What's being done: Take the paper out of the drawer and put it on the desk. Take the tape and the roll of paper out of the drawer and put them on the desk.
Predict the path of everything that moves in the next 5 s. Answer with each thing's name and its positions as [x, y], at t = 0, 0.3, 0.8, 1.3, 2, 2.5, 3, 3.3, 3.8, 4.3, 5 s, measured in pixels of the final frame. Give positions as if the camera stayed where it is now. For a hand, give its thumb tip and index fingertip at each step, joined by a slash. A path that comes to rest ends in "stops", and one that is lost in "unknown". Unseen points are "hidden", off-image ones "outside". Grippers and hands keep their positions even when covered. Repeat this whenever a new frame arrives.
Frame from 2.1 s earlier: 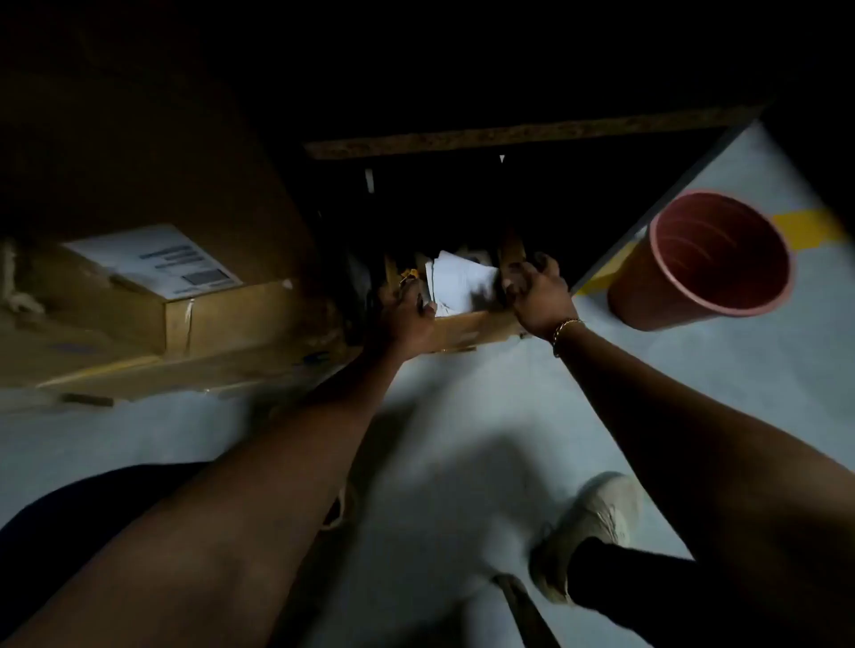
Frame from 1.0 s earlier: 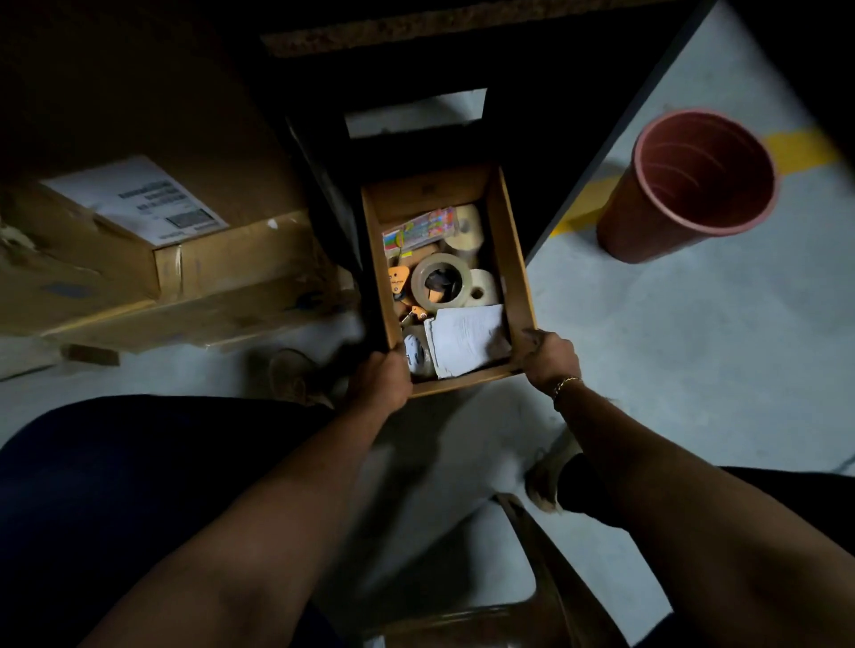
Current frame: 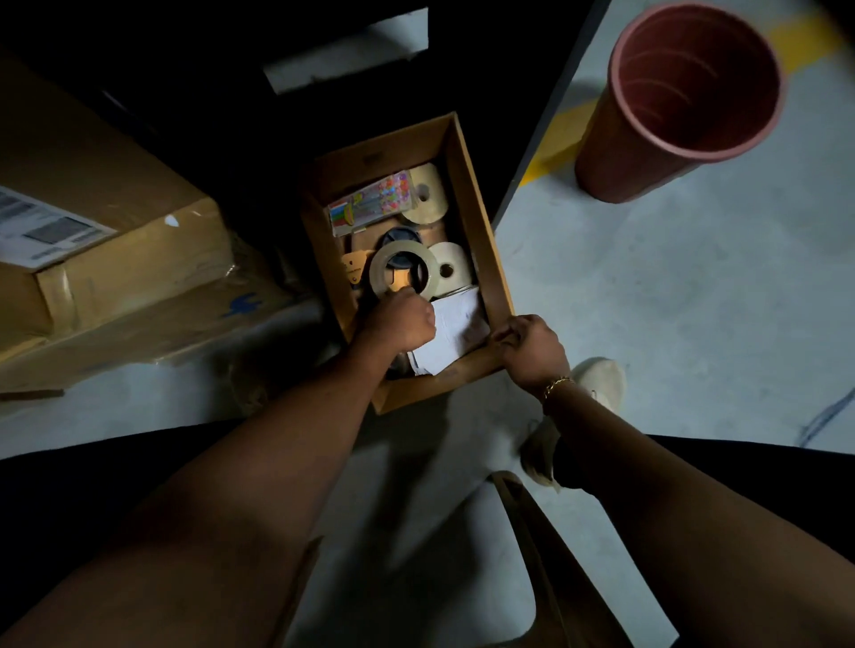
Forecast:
stack of white papers: [446, 331] [450, 331] [430, 310] [255, 191] hidden hidden hidden hidden hidden hidden hidden
clear tape roll with brown core: [403, 270] [403, 270] [403, 270] [403, 270] [403, 270] [403, 270] [403, 270] [406, 280] [400, 248] [398, 240] [303, 222]
clear tape roll with printed core: [397, 349] [397, 349] [397, 349] [397, 349] [397, 349] [397, 349] [397, 349] [397, 349] [402, 334] [408, 319] [468, 312]
left hand: [427, 325]/[427, 330] [440, 319]/[441, 326] [396, 305]/[428, 298] [126, 275]/[213, 167] unknown
right hand: [508, 345]/[493, 342] [511, 346]/[495, 339] [505, 338]/[498, 317] [433, 318]/[419, 324] unknown

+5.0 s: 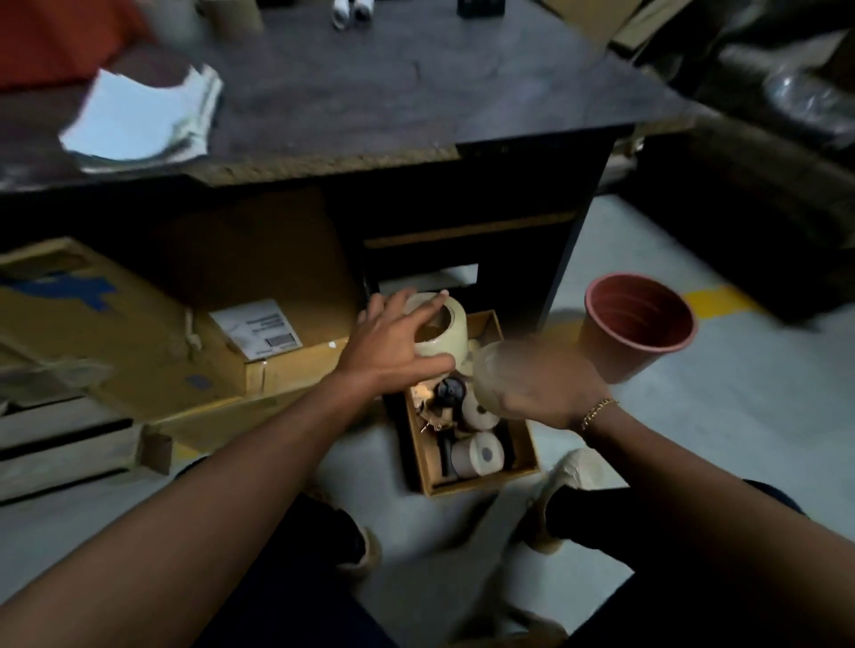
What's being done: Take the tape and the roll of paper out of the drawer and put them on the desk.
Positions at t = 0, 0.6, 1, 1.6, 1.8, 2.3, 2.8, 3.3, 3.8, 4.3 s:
clear tape roll with brown core: [436, 329] [455, 106] [503, 75] [502, 93] stops
clear tape roll with printed core: [502, 377] [586, 109] [599, 62] [611, 74] stops
white paper roll: [480, 410] [480, 410] [480, 410] [480, 410] [480, 410] [480, 410] [480, 410] [484, 409] [475, 400] [435, 357]
white paper roll: [478, 454] [478, 454] [478, 454] [478, 454] [478, 454] [474, 446] [473, 432] [478, 444] [475, 442] [491, 390]
left hand: [450, 358]/[443, 286] [493, 116]/[455, 7] [554, 61]/[500, 15] [504, 271]/[496, 240] [466, 361]/[462, 341] [446, 427]/[447, 417] [461, 409]/[461, 398] [485, 430]/[489, 387] [475, 423]/[476, 378] [447, 388]/[436, 319]
right hand: [496, 393]/[505, 343] [594, 84]/[614, 45] [587, 39]/[620, 16] [548, 229]/[558, 220] [499, 350]/[506, 346] [461, 455]/[496, 432] [460, 454]/[479, 415] [462, 455]/[494, 426] [467, 462]/[484, 417] [479, 409]/[501, 355]

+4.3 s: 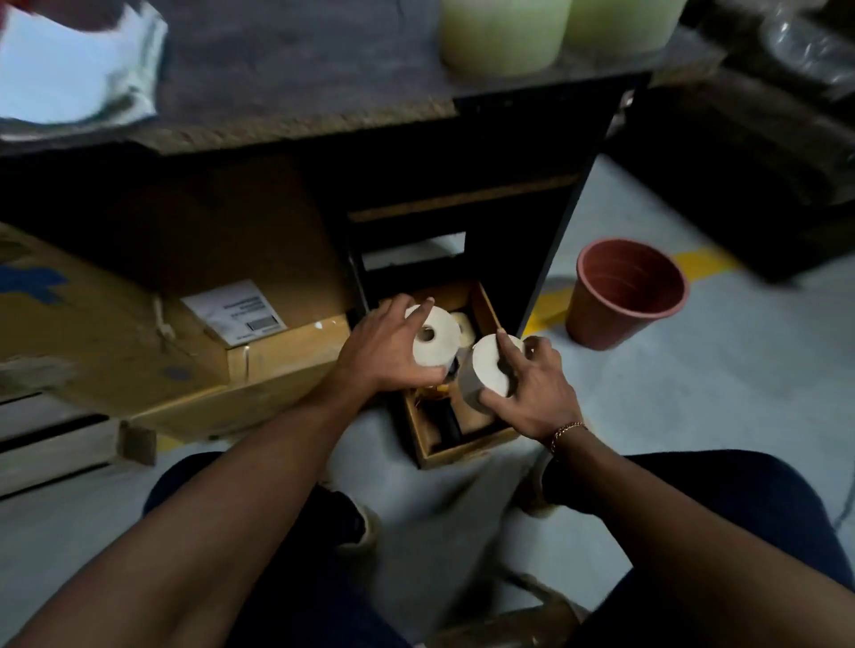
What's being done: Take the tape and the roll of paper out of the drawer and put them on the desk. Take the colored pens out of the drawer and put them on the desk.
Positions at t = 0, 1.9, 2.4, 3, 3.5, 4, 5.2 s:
white paper roll: [430, 335] [279, 5] stops
white paper roll: [492, 369] outside stops
pack of colored pens: [427, 331] [427, 331] [427, 331] [427, 331] [427, 331] [422, 333] [265, 223]
left hand: [446, 369]/[429, 295] [433, 74]/[409, 77] [421, 336]/[417, 335] [428, 365]/[424, 334] [429, 380]/[429, 336] [427, 380]/[428, 338] [203, 283]/[171, 222]
right hand: [480, 389]/[500, 331] outside/[485, 30] [482, 311]/[492, 327] [435, 356]/[431, 351] [423, 345]/[420, 341] [423, 344]/[422, 331] [215, 277]/[177, 223]

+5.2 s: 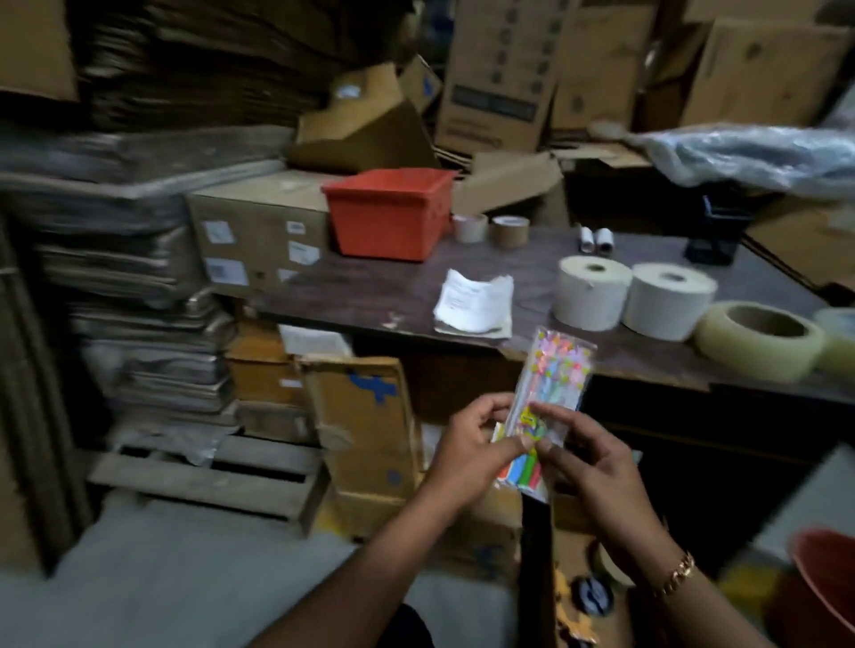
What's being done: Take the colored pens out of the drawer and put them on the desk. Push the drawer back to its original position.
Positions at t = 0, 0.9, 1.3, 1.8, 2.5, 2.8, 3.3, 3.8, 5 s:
wooden drawer: [615, 577] [615, 577] [615, 577] [609, 604] [610, 596] [611, 566] [610, 541] [608, 535] [654, 447]
pack of colored pens: [541, 412] [398, 295] stops
left hand: [533, 448]/[528, 408] [493, 340]/[492, 329] [600, 582]/[590, 564] outside outside/[560, 611] [576, 645]/[561, 566] [596, 592]/[562, 536] [592, 542]/[562, 507] [634, 485]/[598, 455]
right hand: [536, 445]/[532, 410] [564, 453]/[555, 445] [657, 612]/[649, 606] outside outside outside/[669, 615] [638, 597]/[662, 582] [635, 562]/[662, 543] [726, 535]/[723, 531]

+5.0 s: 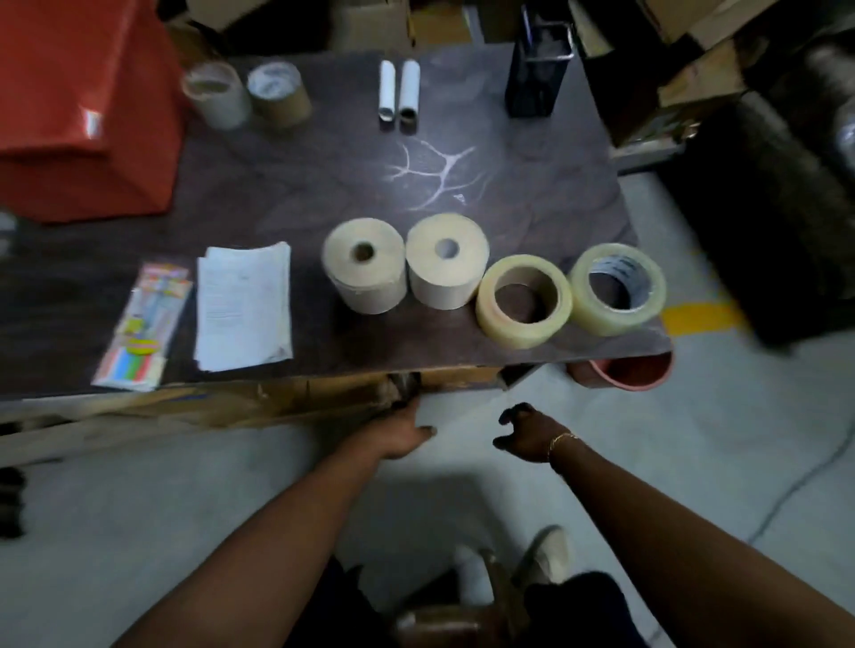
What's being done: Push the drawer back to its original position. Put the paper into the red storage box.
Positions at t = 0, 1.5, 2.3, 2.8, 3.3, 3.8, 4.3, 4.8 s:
stack of white papers: [243, 306] [245, 305] [209, 199] outside outside outside [78, 104] [89, 119]
left hand: [435, 428]/[417, 389] [204, 325]/[224, 302] [153, 235]/[180, 228] outside outside outside [45, 95]/[77, 91] [75, 104]/[99, 115]
right hand: [496, 442]/[504, 420] [266, 308]/[279, 280] [226, 240]/[198, 226] [147, 11]/outside outside outside [77, 108]/[105, 110] [52, 98]/[112, 132]

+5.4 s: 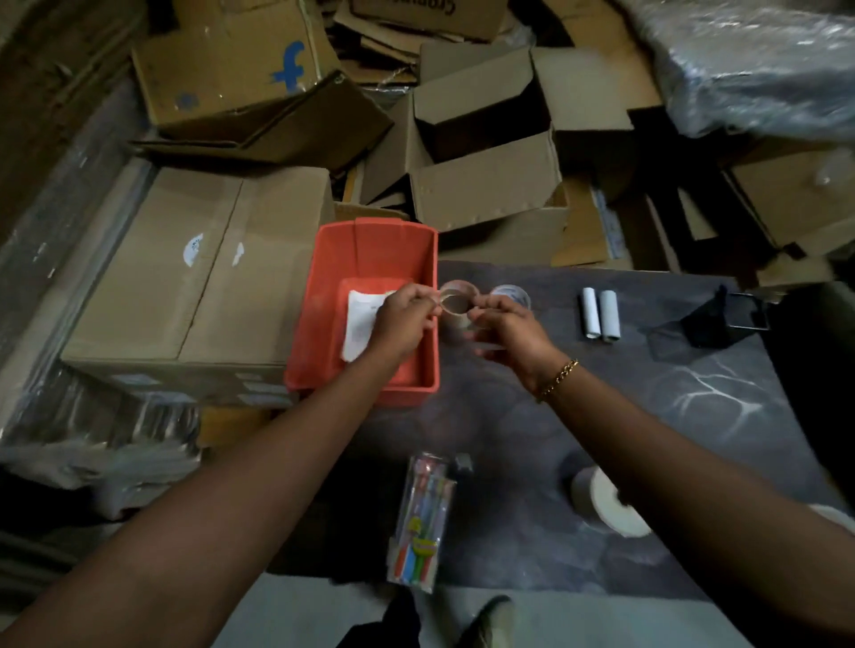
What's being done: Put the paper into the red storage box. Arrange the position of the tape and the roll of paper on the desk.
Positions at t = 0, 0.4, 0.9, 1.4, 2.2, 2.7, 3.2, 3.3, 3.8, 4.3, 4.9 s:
clear tape roll with brown core: [735, 550] [735, 550] [735, 550] [735, 550] [735, 550] [735, 550] [742, 547] [743, 547] [751, 456] [505, 340] [471, 310]
clear tape roll with printed core: [831, 517] [831, 517] [831, 517] [831, 517] [831, 517] [831, 517] [831, 547] [828, 545] [849, 475] [586, 352] [524, 309]
thin tan tape roll: [458, 301] [458, 301] [458, 301] [464, 297] [701, 408] [763, 461] [773, 466] [773, 466] hidden hidden hidden
brown tape roll with white core: [509, 298] [509, 298] [509, 298] [507, 303] [757, 415] [816, 475] [839, 483] [839, 483] hidden hidden hidden
left hand: [428, 302]/[439, 298] [543, 426]/[550, 419] [525, 388]/[515, 369] [486, 317]/[476, 268] [731, 429]/[704, 375] [789, 490]/[762, 434] [789, 609]/[784, 516] [792, 614]/[787, 516] [808, 505]/[776, 410] [539, 362]/[497, 299] [495, 330]/[468, 272]
right hand: [477, 320]/[469, 305] [623, 433]/[613, 418] [588, 410]/[584, 394] [499, 322]/[515, 280] [758, 435]/[764, 393] [813, 493]/[818, 449] [837, 586]/[841, 516] [835, 587]/[841, 515] outside [588, 370]/[593, 318] [514, 320]/[532, 278]

